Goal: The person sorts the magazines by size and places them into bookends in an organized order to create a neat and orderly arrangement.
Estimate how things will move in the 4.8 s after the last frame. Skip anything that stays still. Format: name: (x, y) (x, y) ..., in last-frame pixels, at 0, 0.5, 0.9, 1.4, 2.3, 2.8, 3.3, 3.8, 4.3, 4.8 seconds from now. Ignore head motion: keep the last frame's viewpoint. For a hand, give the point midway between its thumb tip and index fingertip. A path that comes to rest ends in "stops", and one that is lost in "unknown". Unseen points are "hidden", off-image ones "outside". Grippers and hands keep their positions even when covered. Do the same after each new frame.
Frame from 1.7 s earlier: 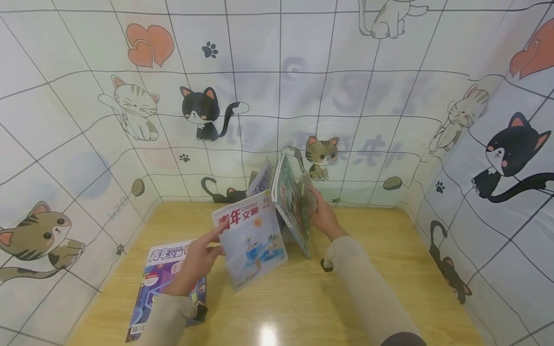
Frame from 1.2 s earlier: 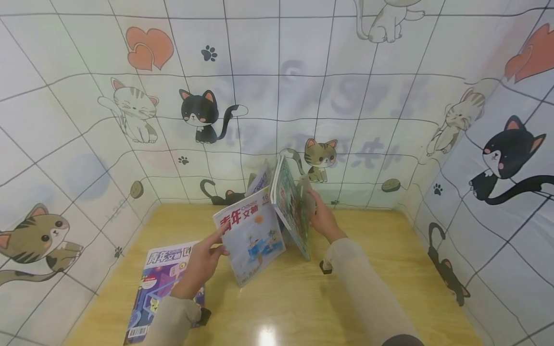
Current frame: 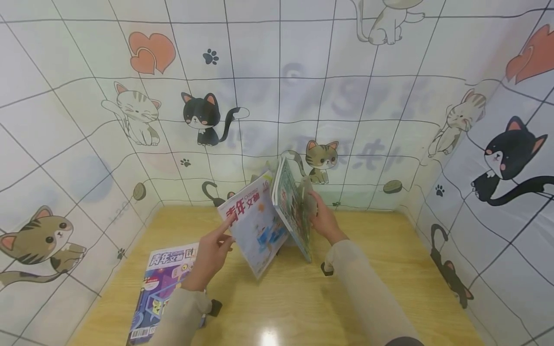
light blue magazine with red title: (255, 227) (257, 216) (256, 215) (260, 219) (263, 212) (264, 207) (266, 206) stops
left hand: (237, 227) (240, 219) (240, 215) (244, 209) (249, 200) (251, 192) (258, 196) (261, 203) (265, 206) (266, 211)

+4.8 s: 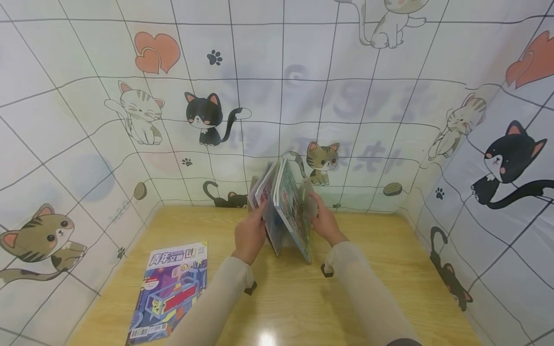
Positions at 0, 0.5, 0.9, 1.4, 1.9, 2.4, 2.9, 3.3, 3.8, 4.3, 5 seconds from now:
purple illustrated magazine: (169, 292) (169, 292) (169, 292) (169, 292) (169, 292) (169, 292) (169, 292) (169, 292) (170, 289) (173, 286) (181, 288)
left hand: (268, 212) (267, 215) (265, 222) (250, 226) (227, 228) (209, 236) (195, 246) (184, 254) (177, 259) (172, 261) (171, 263)

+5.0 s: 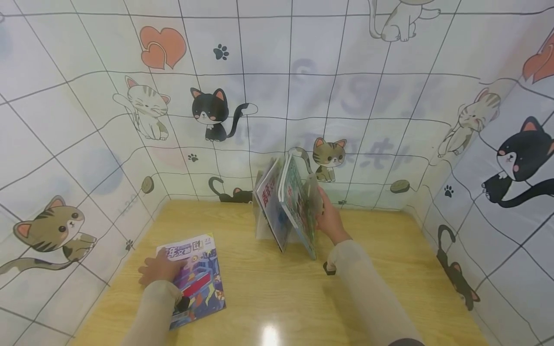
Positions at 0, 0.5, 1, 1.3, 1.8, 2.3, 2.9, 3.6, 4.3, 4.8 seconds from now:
purple illustrated magazine: (188, 283) (195, 283) (197, 282) (198, 283) (201, 284) (202, 282) (204, 279) (211, 274) (221, 273) (229, 268)
left hand: (178, 257) (181, 257) (184, 257) (182, 258) (187, 253) (187, 252) (190, 250) (195, 247) (203, 244) (209, 241)

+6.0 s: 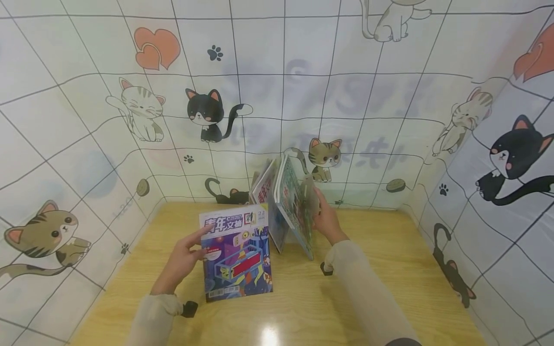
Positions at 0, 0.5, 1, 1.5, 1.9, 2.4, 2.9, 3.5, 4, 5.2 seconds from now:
purple illustrated magazine: (236, 253) (240, 249) (247, 246) (253, 243) (254, 237) (256, 227) (256, 219) (259, 211) (263, 207) (269, 208)
left hand: (212, 238) (215, 239) (222, 240) (230, 241) (233, 237) (239, 230) (244, 223) (250, 216) (256, 209) (266, 208)

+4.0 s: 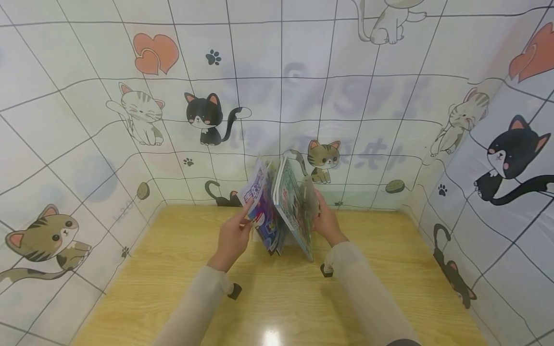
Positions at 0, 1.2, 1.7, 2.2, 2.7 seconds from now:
left hand: (255, 211) (265, 210) (267, 211) (270, 212) unknown

